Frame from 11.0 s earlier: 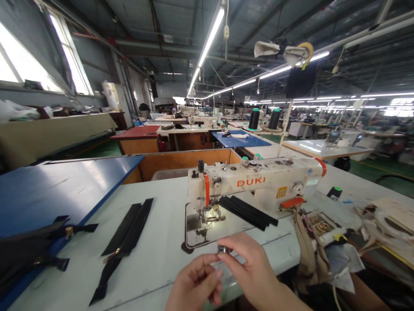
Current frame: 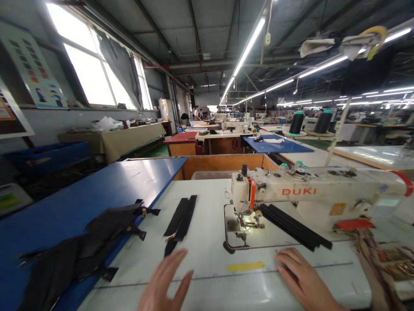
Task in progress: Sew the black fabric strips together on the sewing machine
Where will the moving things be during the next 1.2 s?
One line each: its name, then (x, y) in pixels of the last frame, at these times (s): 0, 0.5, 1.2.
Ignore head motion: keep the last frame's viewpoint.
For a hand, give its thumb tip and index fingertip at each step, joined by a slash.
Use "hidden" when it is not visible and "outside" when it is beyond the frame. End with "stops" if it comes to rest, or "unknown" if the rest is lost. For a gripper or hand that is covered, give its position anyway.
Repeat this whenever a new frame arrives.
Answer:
black fabric zipper strip: (179, 223) (183, 221) (177, 242)
left hand: (190, 267)/(187, 250) (190, 237)/(187, 231) (170, 245)/(177, 241)

